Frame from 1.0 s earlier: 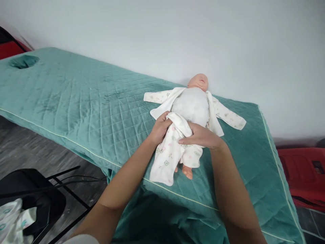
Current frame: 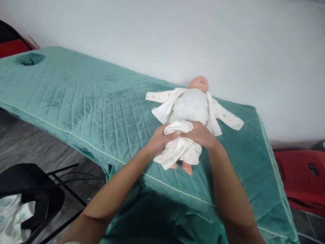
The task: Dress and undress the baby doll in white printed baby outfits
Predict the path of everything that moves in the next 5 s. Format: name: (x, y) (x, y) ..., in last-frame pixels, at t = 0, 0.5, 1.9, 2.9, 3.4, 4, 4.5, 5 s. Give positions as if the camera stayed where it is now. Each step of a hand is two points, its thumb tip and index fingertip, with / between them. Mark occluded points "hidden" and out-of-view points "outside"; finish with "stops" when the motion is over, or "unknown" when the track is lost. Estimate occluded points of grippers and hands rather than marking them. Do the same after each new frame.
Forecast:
white printed baby pants: (179, 146) (187, 160) (176, 156) (180, 139) (180, 139) (183, 137) (183, 137) (185, 134)
left hand: (180, 132)/(180, 131) (175, 161)/(180, 155) (164, 145)/(160, 147) (172, 113)/(174, 112) (171, 114)/(175, 112) (171, 111)/(175, 111) (193, 111)/(186, 113) (179, 99)/(174, 102)
right hand: (178, 134)/(176, 129) (182, 140)/(178, 141) (179, 144)/(184, 144) (183, 125)/(182, 124) (184, 124)/(185, 126) (199, 120)/(201, 115) (197, 117)/(200, 115) (212, 112)/(213, 112)

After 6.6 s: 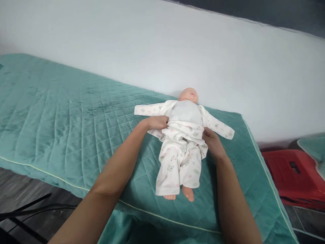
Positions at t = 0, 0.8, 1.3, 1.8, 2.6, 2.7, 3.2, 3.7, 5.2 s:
left hand: (164, 130)/(165, 129) (169, 130)/(175, 126) (171, 125)/(172, 123) (170, 125)/(173, 126) (166, 126)/(168, 128) (165, 123)/(167, 124) (174, 123)/(173, 120) (178, 127)/(177, 124) (169, 119)/(168, 118)
right hand: (198, 133)/(198, 133) (194, 135)/(197, 130) (197, 130)/(196, 125) (197, 133)/(196, 129) unknown

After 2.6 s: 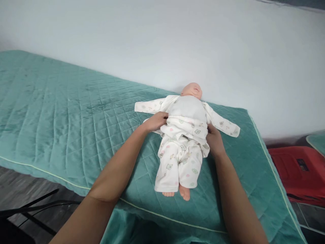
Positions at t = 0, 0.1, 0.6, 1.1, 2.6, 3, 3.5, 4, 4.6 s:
left hand: (167, 124)/(170, 125) (166, 121)/(168, 121) (176, 121)/(175, 117) (181, 125)/(179, 121) (171, 116)/(170, 115) (171, 111)/(167, 113) (169, 114)/(169, 115) (169, 119)/(168, 119) (169, 121)/(171, 118)

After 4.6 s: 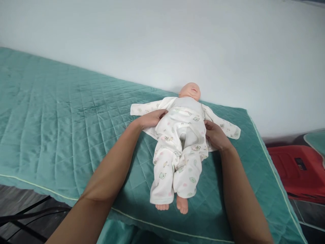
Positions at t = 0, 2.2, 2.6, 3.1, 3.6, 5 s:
left hand: (167, 124)/(170, 120) (169, 121)/(171, 122) (174, 116)/(177, 117) (174, 118)/(178, 118) (168, 116)/(171, 115) (182, 100)/(179, 101)
right hand: (198, 131)/(200, 127) (198, 126)/(195, 122) (199, 125)/(197, 122) (199, 126)/(197, 126) (204, 122)/(203, 120) (194, 103)/(198, 107)

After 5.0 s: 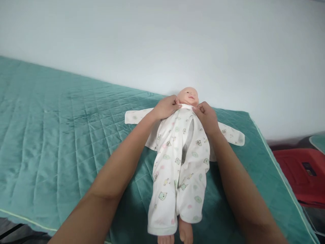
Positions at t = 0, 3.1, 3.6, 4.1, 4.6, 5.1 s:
left hand: (180, 106)/(178, 108) (175, 130)/(178, 125) unknown
right hand: (194, 108)/(198, 113) (197, 141)/(194, 133) (198, 133)/(195, 133) (199, 133)/(196, 134) (202, 131)/(198, 131) (206, 128)/(205, 125)

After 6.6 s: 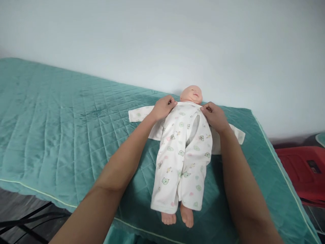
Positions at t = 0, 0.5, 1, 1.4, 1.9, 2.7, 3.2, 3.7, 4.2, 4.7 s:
white printed baby pants: (184, 155) (184, 151) (183, 149) (186, 149) (188, 138) (186, 145) (189, 151) (187, 154) (190, 170) (191, 152)
baby doll: (187, 127) (187, 127) (187, 127) (188, 127) (192, 120) (189, 123) stops
left hand: (176, 103)/(173, 106) (177, 106)/(181, 105) (167, 133)/(170, 124) (174, 148)/(178, 137) (177, 141)/(178, 132) (164, 152)/(170, 152) (155, 163)/(166, 161) (160, 199)/(166, 198) (154, 221)/(161, 219) (195, 200)/(197, 195)
right hand: (201, 109)/(203, 112) (202, 111)/(197, 106) (207, 141)/(205, 129) (196, 153)/(194, 140) (194, 150)/(193, 138) (197, 160)/(192, 152) (215, 183)/(208, 176) (179, 201)/(176, 199) (192, 225)/(186, 227) (205, 201)/(200, 201)

